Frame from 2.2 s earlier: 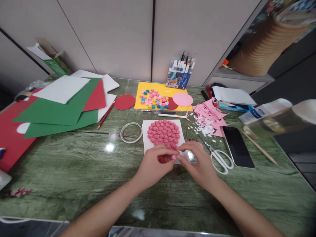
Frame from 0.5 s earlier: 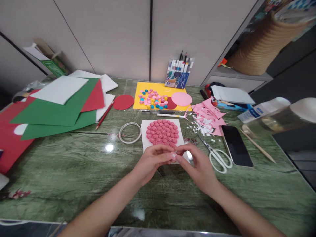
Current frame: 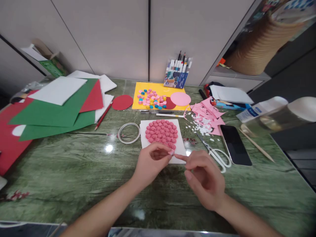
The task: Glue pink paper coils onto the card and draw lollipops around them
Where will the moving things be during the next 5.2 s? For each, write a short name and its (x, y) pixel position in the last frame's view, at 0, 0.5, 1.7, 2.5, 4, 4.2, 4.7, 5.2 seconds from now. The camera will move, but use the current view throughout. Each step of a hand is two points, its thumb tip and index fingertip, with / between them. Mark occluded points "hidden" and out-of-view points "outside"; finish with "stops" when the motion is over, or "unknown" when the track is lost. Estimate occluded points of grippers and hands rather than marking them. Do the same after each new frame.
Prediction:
pink paper coil: (171, 153) (171, 153) (171, 152) (176, 159) (175, 156) (173, 154) (171, 156) (169, 155)
left hand: (174, 156)/(170, 153) (173, 156)/(171, 154) (174, 155)/(171, 154) (174, 160)/(178, 158) (176, 156)/(175, 156) (176, 156)/(173, 155) (159, 145)/(163, 145) (159, 159)/(165, 157)
right hand: (189, 173)/(187, 171) (188, 173)/(185, 170) (188, 177)/(184, 172) (183, 162)/(183, 159) (182, 156)/(181, 155) (182, 155)/(179, 153) (177, 156)/(177, 161) (174, 155)/(175, 160)

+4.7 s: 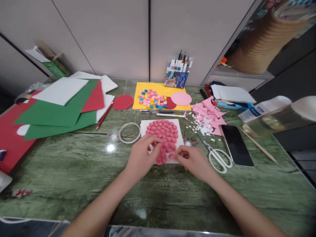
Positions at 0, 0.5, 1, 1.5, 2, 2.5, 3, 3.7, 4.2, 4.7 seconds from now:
thin white tape roll: (129, 133) (129, 133) (129, 133) (129, 133) (129, 133) (129, 133) (129, 133) (129, 134) (128, 134) (164, 146)
left hand: (159, 145)/(163, 145) (159, 158)/(165, 156) (159, 160)/(164, 157) (158, 159)/(164, 157) (160, 161)/(167, 154) (166, 165)/(167, 164) (144, 142)/(147, 139) (137, 138)/(137, 138) (137, 137)/(136, 138) (172, 155)/(172, 157)
right hand: (177, 155)/(177, 160) (174, 154)/(175, 160) (174, 155)/(174, 159) (172, 154)/(173, 159) (172, 152)/(173, 158) (181, 141)/(180, 148) (170, 148)/(177, 156) (170, 149)/(177, 156) (167, 153)/(178, 159) (182, 150)/(176, 140)

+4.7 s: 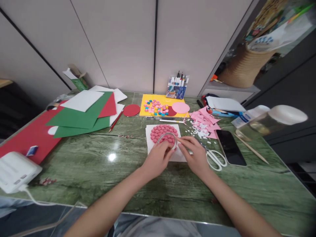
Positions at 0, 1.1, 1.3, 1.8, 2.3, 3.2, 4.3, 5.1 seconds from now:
thin white tape roll: (166, 143) (165, 142) (165, 141) (166, 143) (136, 130) stops
small white piece of tape: hidden hidden (178, 147) (179, 151) (184, 135) (184, 135) (173, 148) hidden
left hand: (173, 150)/(174, 152) (173, 152)/(172, 154) (173, 152)/(172, 154) (176, 160)/(171, 167) (146, 132)/(142, 131) (154, 105)/(152, 102) (170, 146)/(170, 145) (170, 151)/(170, 147)
right hand: (181, 145)/(176, 139) (181, 147)/(180, 140) (181, 147)/(179, 144) (182, 148)/(182, 150) (188, 139)/(186, 135) (188, 141)/(184, 136) (179, 153)/(174, 149) (176, 155)/(170, 150)

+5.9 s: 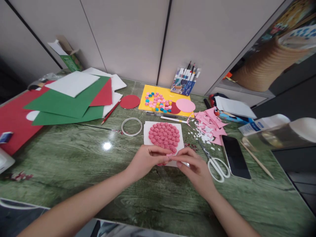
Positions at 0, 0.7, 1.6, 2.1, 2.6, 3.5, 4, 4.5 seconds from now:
pink paper coil: (169, 157) (167, 157) (167, 158) (168, 162) (167, 160) (169, 171) (166, 158) (164, 149)
left hand: (170, 159)/(171, 154) (171, 160)/(170, 155) (171, 160)/(169, 157) (170, 164)/(169, 160) (169, 162)/(169, 156) (172, 176)/(164, 166) (170, 157)/(164, 151) (167, 149)/(165, 145)
right hand: (178, 162)/(170, 156) (182, 164)/(170, 157) (182, 163)/(171, 157) (183, 159)/(171, 162) (184, 155)/(179, 154) (183, 158)/(177, 157) stops

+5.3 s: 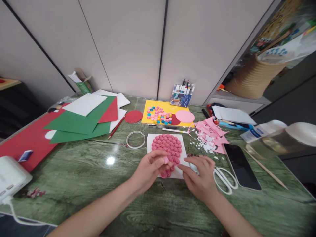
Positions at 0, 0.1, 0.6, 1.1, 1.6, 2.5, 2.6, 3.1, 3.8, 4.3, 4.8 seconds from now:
pink paper coil: (165, 160) (163, 156) (163, 160) (173, 170) stops
left hand: (166, 159)/(167, 156) (163, 155)/(164, 150) (164, 159)/(164, 157) (175, 171)/(177, 167) (175, 170)/(177, 168) (173, 175)/(177, 171) stops
right hand: (185, 168)/(179, 167) (185, 168)/(179, 166) (186, 168)/(180, 167) (182, 169)/(179, 167) (182, 173)/(178, 171) (178, 173)/(175, 174) (178, 173)/(176, 174) (179, 171)/(176, 171) stops

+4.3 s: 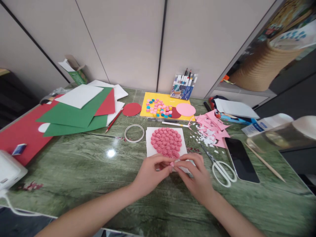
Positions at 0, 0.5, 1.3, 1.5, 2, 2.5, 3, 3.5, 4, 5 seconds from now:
small white piece of tape: (176, 161) (176, 161) (178, 162) (177, 163) (177, 164) (196, 148) (208, 139) (208, 140) hidden hidden
left hand: (173, 167)/(176, 164) (173, 168)/(176, 164) (172, 169)/(178, 164) (172, 170)/(177, 165) (175, 172)/(178, 166) (175, 167)/(175, 162) (174, 164)/(173, 160) (174, 165)/(174, 159) (172, 165)/(174, 159) (171, 174)/(178, 170)
right hand: (180, 165)/(176, 166) (180, 165)/(176, 165) (179, 166)/(178, 168) (179, 166)/(178, 168) (181, 167)/(178, 170) (201, 148)/(201, 150) (212, 141)/(209, 139) (212, 142)/(211, 141) (213, 139)/(212, 138) (179, 171)/(180, 175)

